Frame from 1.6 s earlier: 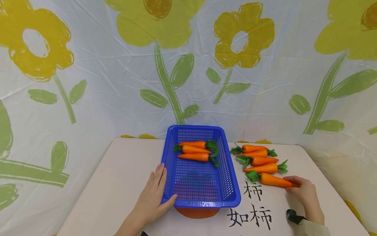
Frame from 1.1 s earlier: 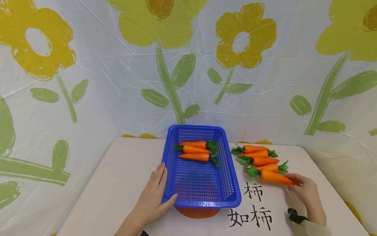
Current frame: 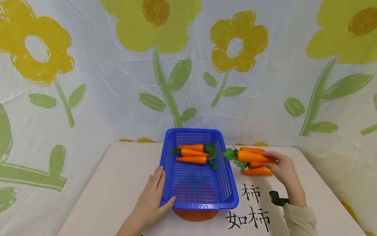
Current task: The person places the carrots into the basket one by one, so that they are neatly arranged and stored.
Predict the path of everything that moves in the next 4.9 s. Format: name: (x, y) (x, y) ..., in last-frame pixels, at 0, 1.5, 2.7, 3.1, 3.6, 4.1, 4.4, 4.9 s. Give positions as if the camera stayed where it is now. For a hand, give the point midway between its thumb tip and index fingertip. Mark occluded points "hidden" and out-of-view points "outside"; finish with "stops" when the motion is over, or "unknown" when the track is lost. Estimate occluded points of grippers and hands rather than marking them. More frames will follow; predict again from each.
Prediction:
orange carrot with green leaves: (252, 157) (195, 154) (191, 166) stops
right hand: (266, 160) (210, 154) (206, 165) (205, 166) (205, 164) (205, 160) (208, 154) (226, 145)

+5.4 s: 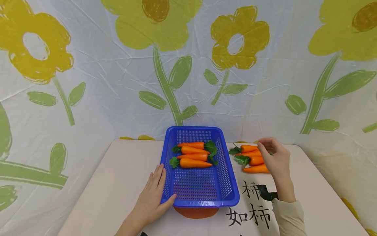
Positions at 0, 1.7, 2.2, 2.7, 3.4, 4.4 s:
orange carrot with green leaves: (259, 169) hidden hidden (267, 171) (262, 159) (235, 140)

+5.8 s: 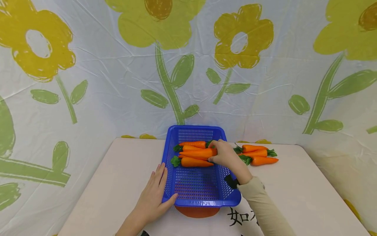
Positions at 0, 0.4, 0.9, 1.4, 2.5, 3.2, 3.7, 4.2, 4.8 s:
orange carrot with green leaves: (202, 154) (198, 161) (197, 167) (196, 170) stops
right hand: (210, 155) (207, 163) (202, 166) (200, 166) (215, 156) (253, 148) (274, 155) (274, 162) (275, 164)

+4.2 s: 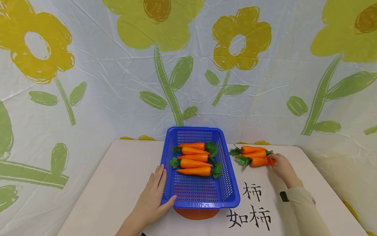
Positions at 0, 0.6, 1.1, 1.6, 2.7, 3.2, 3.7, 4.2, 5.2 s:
orange carrot with green leaves: (261, 162) (261, 164) (262, 164) (264, 157) (240, 141) (216, 146) (198, 157) (194, 170) (195, 178)
right hand: (273, 163) (274, 165) (275, 166) (275, 160) (252, 146) (229, 150) (211, 159) (205, 170) (199, 174)

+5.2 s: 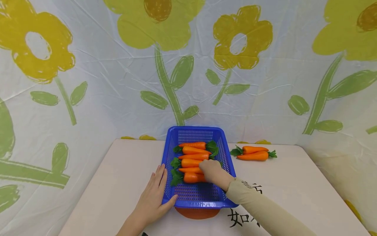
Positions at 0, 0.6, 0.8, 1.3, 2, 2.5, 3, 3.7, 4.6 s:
right hand: (200, 173) (202, 173) (203, 172) (207, 168) (233, 143) (258, 140) (264, 154) (259, 156) (268, 156)

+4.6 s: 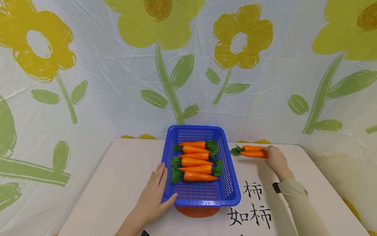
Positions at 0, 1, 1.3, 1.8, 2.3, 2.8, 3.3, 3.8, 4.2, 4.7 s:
orange carrot with green leaves: (257, 154) (250, 145) (239, 148) (217, 155) (200, 167) (197, 180) (198, 184) stops
right hand: (267, 155) (256, 148) (246, 152) (225, 159) (209, 168) (204, 180) (205, 184) (205, 185) (209, 184) (209, 173)

